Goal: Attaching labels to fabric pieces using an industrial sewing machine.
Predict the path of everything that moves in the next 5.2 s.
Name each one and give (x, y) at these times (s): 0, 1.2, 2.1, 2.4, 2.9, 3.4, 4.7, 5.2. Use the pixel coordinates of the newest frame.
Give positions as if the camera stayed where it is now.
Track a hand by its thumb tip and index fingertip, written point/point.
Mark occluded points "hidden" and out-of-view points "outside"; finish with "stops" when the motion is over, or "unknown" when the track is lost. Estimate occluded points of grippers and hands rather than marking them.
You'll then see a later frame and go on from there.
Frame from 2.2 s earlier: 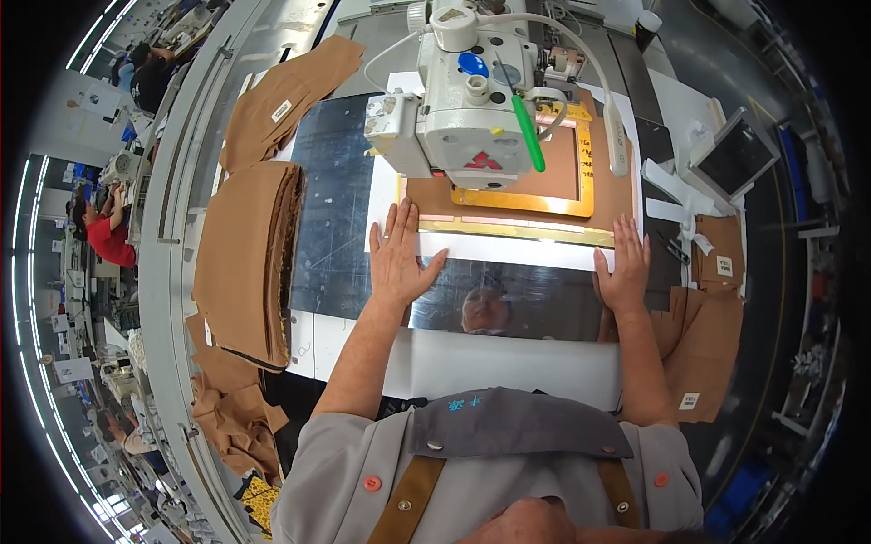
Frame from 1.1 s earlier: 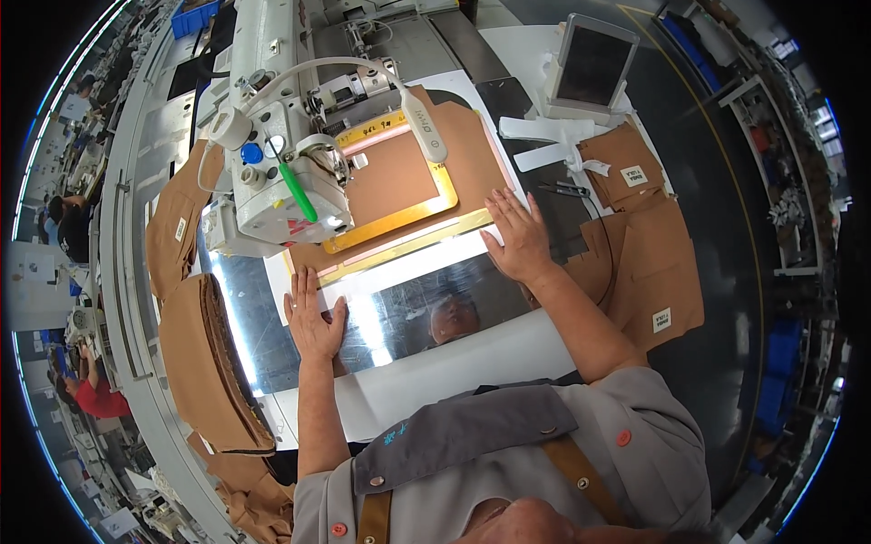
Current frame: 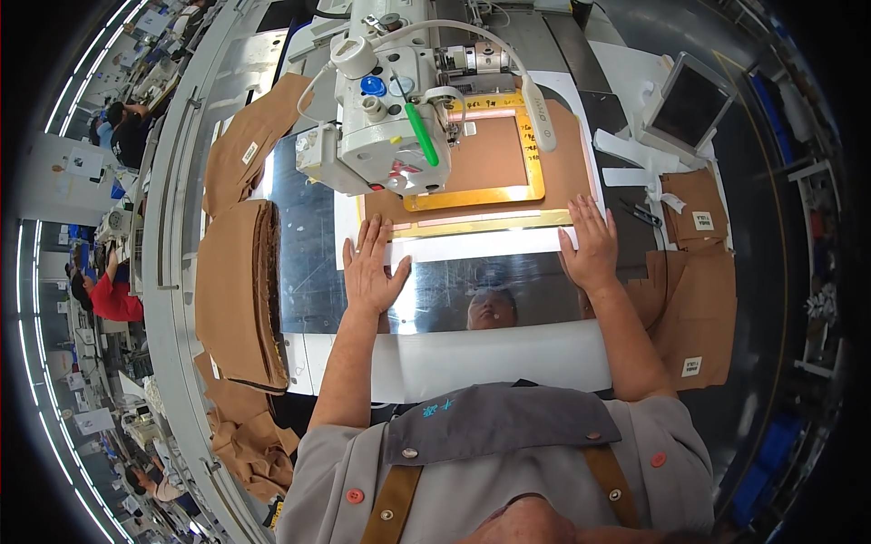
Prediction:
brown fabric pocket piece with white label: (693, 207) (693, 207) (693, 205) (690, 204) (611, 246) (550, 247) (541, 250) (481, 162)
left hand: (407, 260)/(386, 223) (382, 258)/(360, 227) (371, 259)/(352, 233) (373, 257)/(352, 232) (374, 257)/(355, 231) (503, 313)/(512, 285) (482, 283)/(490, 270) (449, 213)/(454, 198)

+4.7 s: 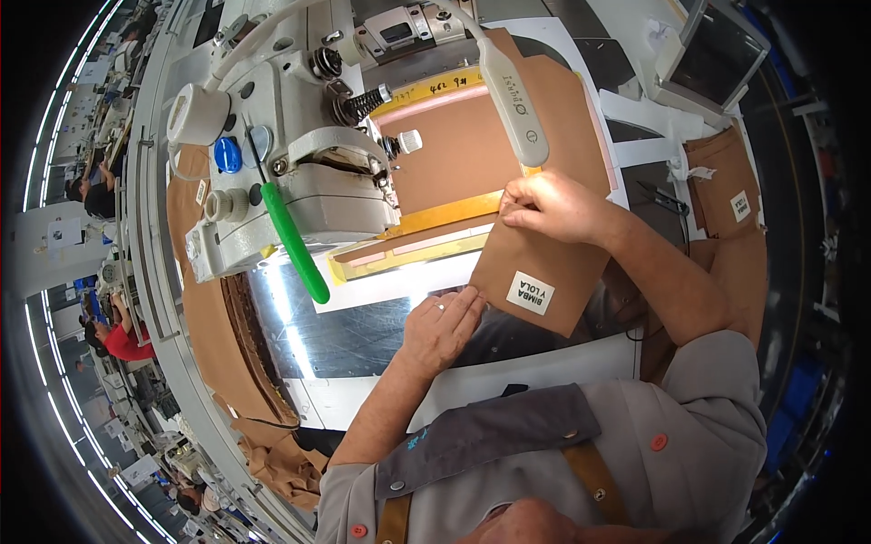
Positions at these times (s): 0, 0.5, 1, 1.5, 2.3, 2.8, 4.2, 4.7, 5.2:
brown fabric pocket piece with white label: (542, 269) (451, 156) (443, 164) (441, 167) (434, 174) (475, 135) (470, 132) (466, 124) (474, 129)
left hand: (475, 309)/(481, 295) (424, 226)/(426, 209) (417, 237)/(406, 209) (422, 240)/(411, 209) (415, 245)/(399, 213) (415, 243)/(402, 212) (423, 248)/(400, 216) (434, 245)/(405, 210) (434, 238)/(404, 208)
right hand: (504, 215)/(508, 210) (381, 126)/(390, 115) (376, 133)/(381, 124) (392, 136)/(381, 118) (401, 135)/(393, 127) (391, 164)/(386, 139) (424, 207)/(409, 202) (417, 197)/(404, 189) (395, 174)/(391, 148)

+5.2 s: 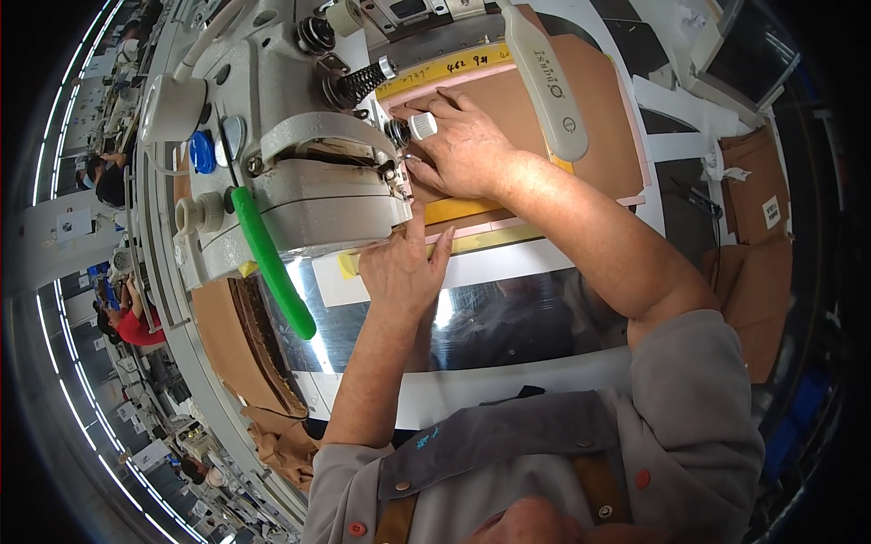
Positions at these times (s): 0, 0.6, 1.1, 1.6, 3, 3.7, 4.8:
brown fabric pocket piece with white label: (497, 114) (501, 108) (502, 105) (504, 105) (517, 173) (524, 202) (484, 226)
white sewing template with yellow frame: (476, 141) (475, 140) (472, 135) (473, 133) (486, 197) (489, 229) (490, 223)
left hand: (450, 231)/(419, 198) (464, 233)/(429, 197) (468, 229)/(428, 191) (474, 232)/(429, 190) (468, 300)/(433, 252) (470, 333)/(440, 284) (465, 254)/(449, 207)
right hand: (409, 161)/(405, 133) (418, 172)/(408, 123) (412, 160)/(424, 141) (411, 160)/(422, 135) (440, 201)/(424, 178) (447, 240)/(432, 207) (505, 237)/(512, 183)

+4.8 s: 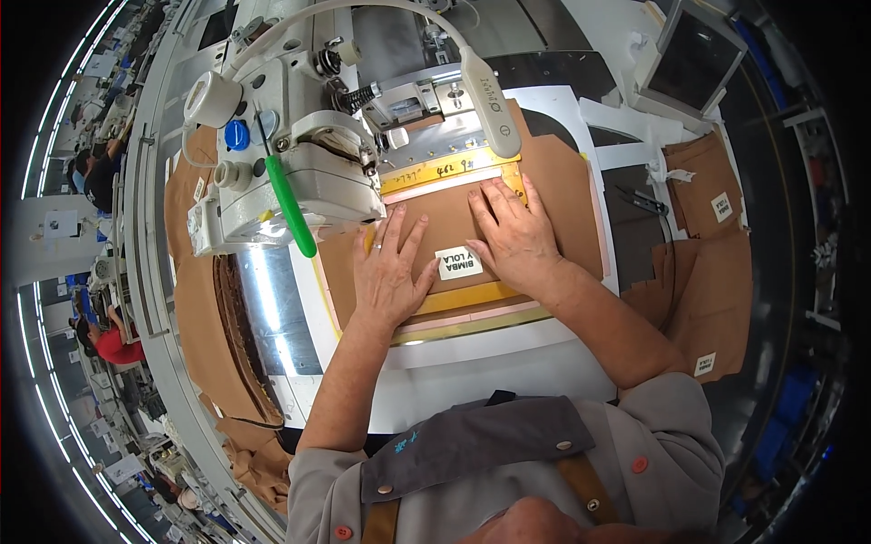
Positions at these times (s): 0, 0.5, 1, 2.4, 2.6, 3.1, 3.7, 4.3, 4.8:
brown fabric pocket piece with white label: (450, 234) (448, 233) (439, 235) (389, 248) (378, 248) (363, 265) (342, 267) stops
white sewing template with yellow frame: (456, 231) (451, 233) (443, 235) (390, 244) (380, 245) (365, 261) stops
left hand: (434, 260)/(421, 217) (439, 259)/(431, 218) (434, 259)/(427, 214) (383, 266)/(355, 221) (377, 264)/(347, 224) (390, 251)/(389, 218) (401, 250)/(396, 216) (406, 252)/(398, 216) (407, 262)/(403, 226)
right hand: (469, 243)/(475, 196) (465, 242)/(457, 192) (460, 239)/(451, 191) (425, 247)/(427, 206) (416, 250)/(414, 212) (403, 255)/(398, 216) (426, 314)/(415, 292) (432, 308)/(422, 295) (431, 306)/(423, 295)

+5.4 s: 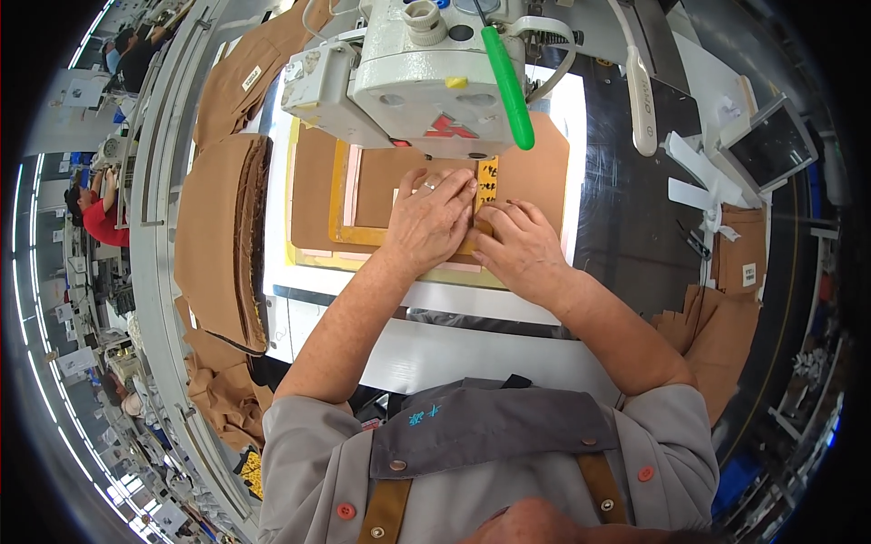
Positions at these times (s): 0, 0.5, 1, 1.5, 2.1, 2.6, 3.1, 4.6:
brown fabric pocket piece with white label: (403, 180) (407, 163) (406, 156) (425, 152) (415, 149) (410, 153) (519, 122) (527, 122)
white sewing template with yellow frame: (422, 180) (423, 158) (423, 145) (431, 127) (424, 126) (424, 126) (513, 125) (522, 125)
left hand: (464, 210)/(473, 186) (459, 215)/(468, 187) (474, 215)/(472, 178) (390, 180)/(373, 151) (363, 202)/(344, 163) (361, 209)/(347, 169) (442, 220)/(434, 173) (452, 218)/(444, 170)
right hand: (479, 253)/(478, 237) (479, 231)/(477, 209) (490, 208)/(486, 183) (496, 178)/(489, 154) (495, 182)/(487, 156) (496, 186)/(489, 158) (580, 201)/(581, 176) (528, 215)/(534, 173)

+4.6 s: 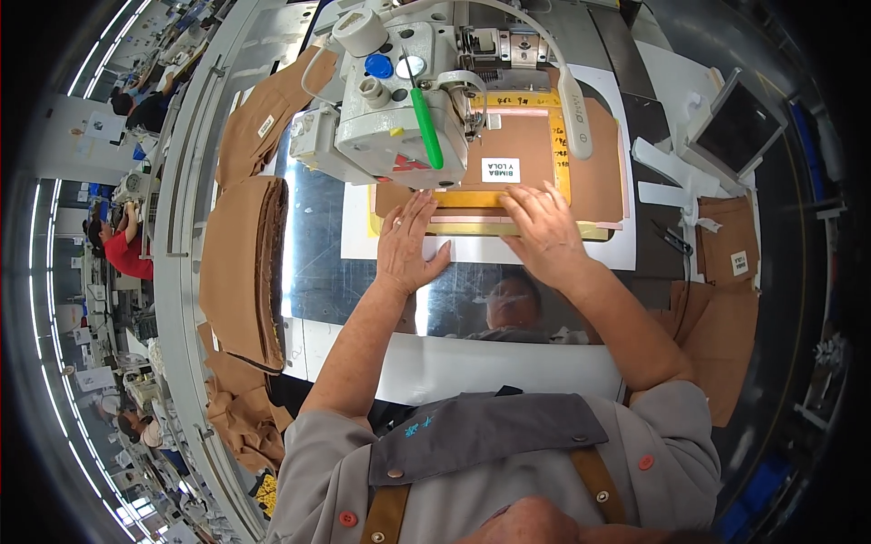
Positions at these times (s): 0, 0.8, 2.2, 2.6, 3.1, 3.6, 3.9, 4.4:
left hand: (443, 243)/(432, 201) (428, 237)/(419, 206) (392, 191)/(347, 153) (392, 190)/(350, 154) (390, 186)/(350, 155) (389, 187)/(350, 154) (390, 185)/(346, 151) (391, 209)/(350, 180)
right hand: (508, 234)/(508, 195) (464, 221)/(473, 181) (467, 222)/(476, 183) (468, 221)/(475, 184) (466, 215)/(475, 177) (465, 219)/(474, 179) (467, 226)/(475, 186) (467, 227)/(475, 187)

